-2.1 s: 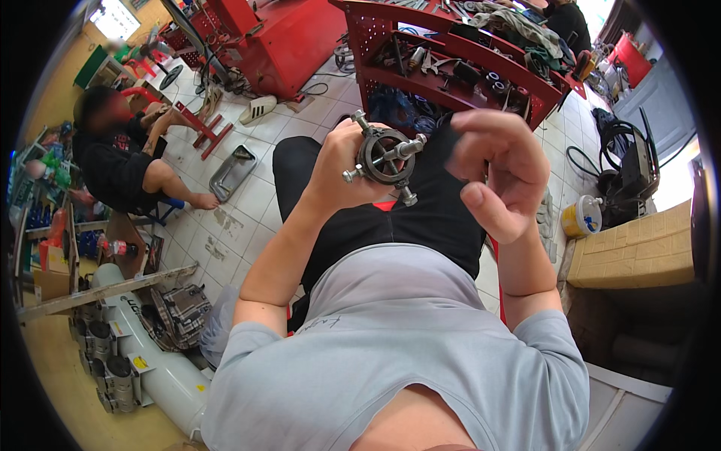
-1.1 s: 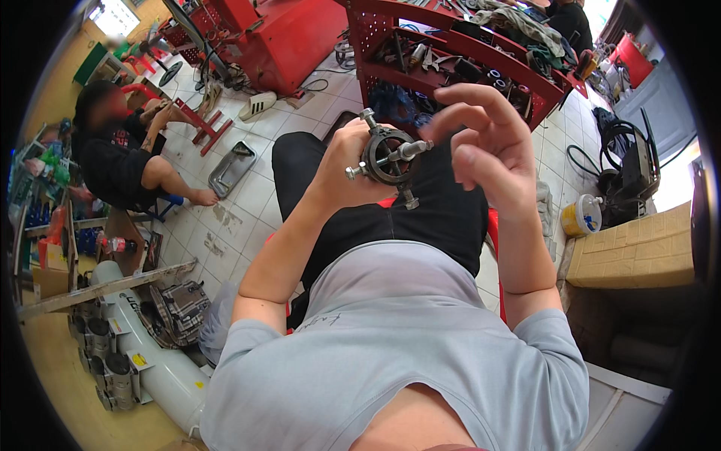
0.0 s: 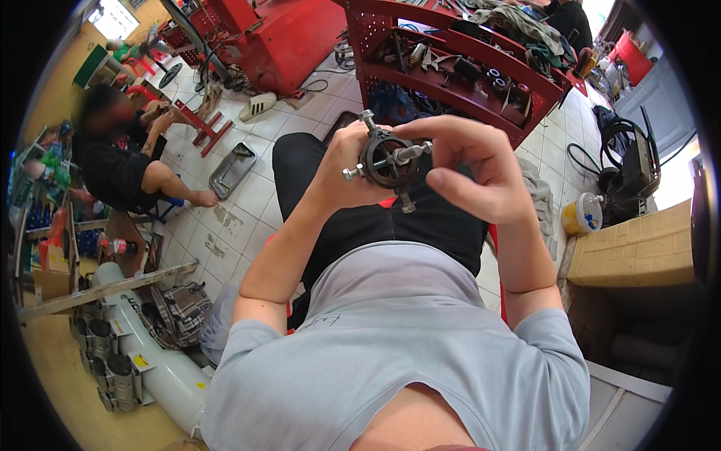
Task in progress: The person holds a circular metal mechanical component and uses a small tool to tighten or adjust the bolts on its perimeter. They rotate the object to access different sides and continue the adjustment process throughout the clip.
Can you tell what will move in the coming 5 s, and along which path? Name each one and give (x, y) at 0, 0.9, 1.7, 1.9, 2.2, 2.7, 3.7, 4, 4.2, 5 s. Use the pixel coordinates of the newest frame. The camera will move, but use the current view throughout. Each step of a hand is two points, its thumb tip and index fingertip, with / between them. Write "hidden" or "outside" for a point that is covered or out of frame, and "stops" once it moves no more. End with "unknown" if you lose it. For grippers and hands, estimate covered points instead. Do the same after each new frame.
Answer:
metal ring assembly with bolts and central shaft: (390, 160) (383, 148) (384, 148) (384, 148) (382, 150) (382, 146) (383, 151) (384, 150) (383, 149) (389, 156)
right hand: (430, 174)/(404, 135) (424, 168)/(433, 168) (420, 177)/(428, 161) (416, 173)/(416, 152) (417, 172)/(439, 173) (419, 165)/(444, 173) (405, 179)/(407, 159) (409, 176)/(401, 147) (410, 163)/(408, 151) (407, 173)/(403, 149)

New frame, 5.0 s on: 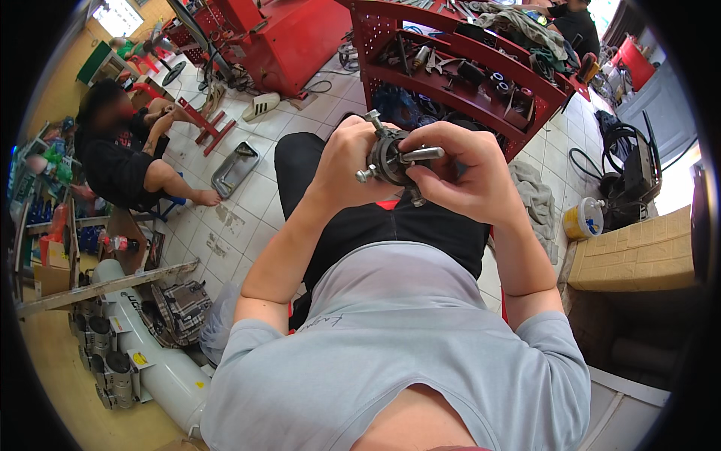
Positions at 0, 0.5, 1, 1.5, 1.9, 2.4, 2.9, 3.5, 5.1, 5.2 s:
metal ring assembly with bolts and central shaft: (394, 158) (400, 161) (402, 161) stops
left hand: (405, 180)/(402, 145) (396, 173)/(400, 146) stops
right hand: (413, 175)/(408, 151) (419, 173)/(419, 148) (429, 168)/(426, 147) (421, 166)/(425, 142) (420, 168)/(439, 150) (420, 163)/(439, 150) (426, 164)/(441, 155) (430, 166)/(443, 155) (426, 168)/(435, 153) (425, 170)/(432, 154)

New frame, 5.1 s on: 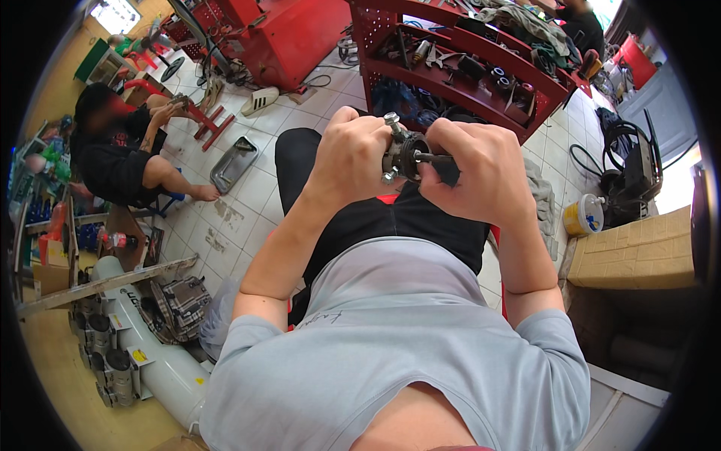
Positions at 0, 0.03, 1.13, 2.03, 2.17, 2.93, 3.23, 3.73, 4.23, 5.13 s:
metal ring assembly with bolts and central shaft: (409, 156) (408, 156) (405, 157) (397, 159) (393, 166) (390, 176) (392, 177) (392, 178) (393, 179) (391, 173)
left hand: (397, 167)/(399, 140) (397, 167)/(399, 140) (399, 169)/(399, 139) (407, 165)/(400, 146) (413, 169)/(404, 156) (414, 195)/(413, 167) (414, 191)/(410, 167) (416, 187)/(404, 168) (412, 193)/(412, 170) (414, 182)/(404, 168)
right hand: (426, 162)/(435, 147) (425, 164)/(433, 148) (421, 165)/(426, 153) (437, 182)/(435, 125) (439, 181)/(435, 127) (436, 175)/(429, 156) (435, 177)/(425, 156) (437, 178)/(427, 160) (439, 178)/(432, 164) (434, 176)/(422, 155)

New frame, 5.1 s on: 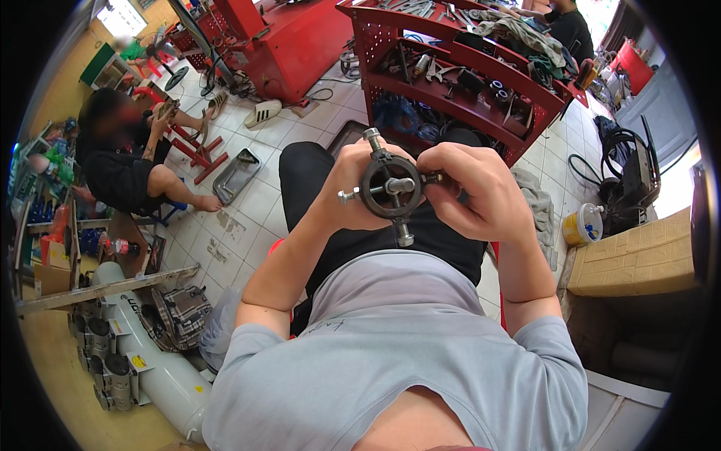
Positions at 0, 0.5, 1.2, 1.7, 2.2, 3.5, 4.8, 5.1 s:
metal ring assembly with bolts and central shaft: (391, 187) (390, 186) (392, 186) (392, 186) (394, 188) (387, 164) (370, 134) (375, 134)
left hand: (413, 196)/(403, 183) (415, 194)/(405, 182) (414, 201)/(406, 181) (409, 202)/(409, 179) (403, 202)/(406, 180) (413, 184)/(402, 162) (397, 150)/(394, 133) (400, 154)/(393, 142)
right hand: (432, 190)/(420, 170) (426, 190)/(417, 171) (429, 191)/(426, 173) (432, 187)/(423, 172) (434, 184)/(422, 173) (429, 158)/(428, 141) (405, 158)/(429, 157) (408, 159)/(431, 156)

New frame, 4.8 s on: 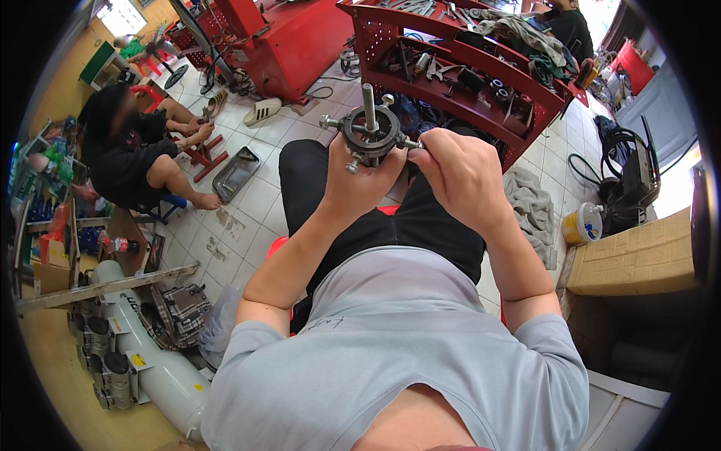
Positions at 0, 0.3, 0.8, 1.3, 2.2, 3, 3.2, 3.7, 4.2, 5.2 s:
metal ring assembly with bolts and central shaft: (371, 132) (376, 132) (378, 139) (402, 162) stops
left hand: (398, 148)/(395, 130) (401, 152)/(394, 140) (402, 163)/(394, 144) (421, 176)/(414, 147) (409, 173)/(410, 147) (413, 178)/(413, 152) (411, 175)/(411, 152) (410, 178)/(411, 152) (411, 182)/(411, 155) (405, 178)/(406, 150)
right hand: (405, 156)/(430, 155) (408, 156)/(431, 154) (417, 158)/(430, 157) (420, 172)/(422, 152) (425, 173)/(428, 154) (425, 176)/(428, 158) stops

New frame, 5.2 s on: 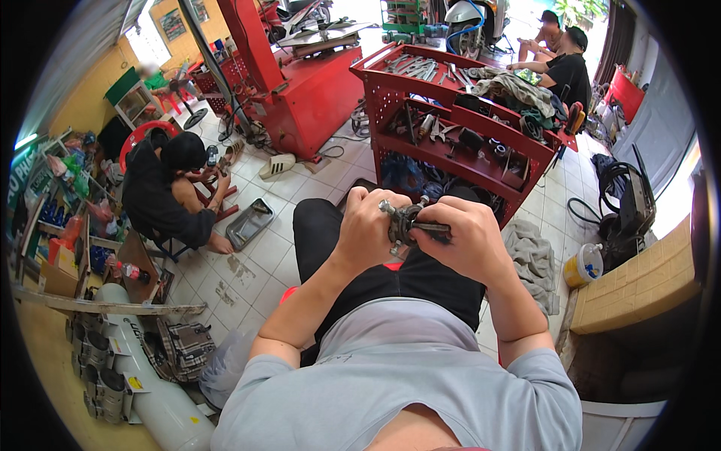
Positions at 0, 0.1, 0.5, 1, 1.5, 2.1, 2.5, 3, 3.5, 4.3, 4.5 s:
metal ring assembly with bolts and central shaft: (403, 224) (403, 224) (404, 224) (404, 222) (403, 223) (408, 221) (407, 220) (407, 219) (406, 217) (405, 211) (406, 209)
left hand: (408, 234)/(408, 210) (408, 234)/(408, 210) (408, 235)/(408, 211) (408, 233)/(408, 211) (409, 233)/(410, 211) (408, 231)/(407, 208) (409, 225)/(406, 207) (405, 226)/(403, 205) (411, 215)/(402, 202) (400, 215)/(396, 199) (400, 214)/(396, 198)
right hand: (420, 235)/(423, 218) (420, 235)/(423, 218) (418, 236)/(423, 221) (417, 231)/(421, 218) (423, 232)/(418, 216) (431, 225)/(428, 214) (433, 223)/(426, 213) (432, 220)/(423, 211) (431, 217)/(423, 207) (431, 219)/(420, 210) (435, 216)/(424, 202)

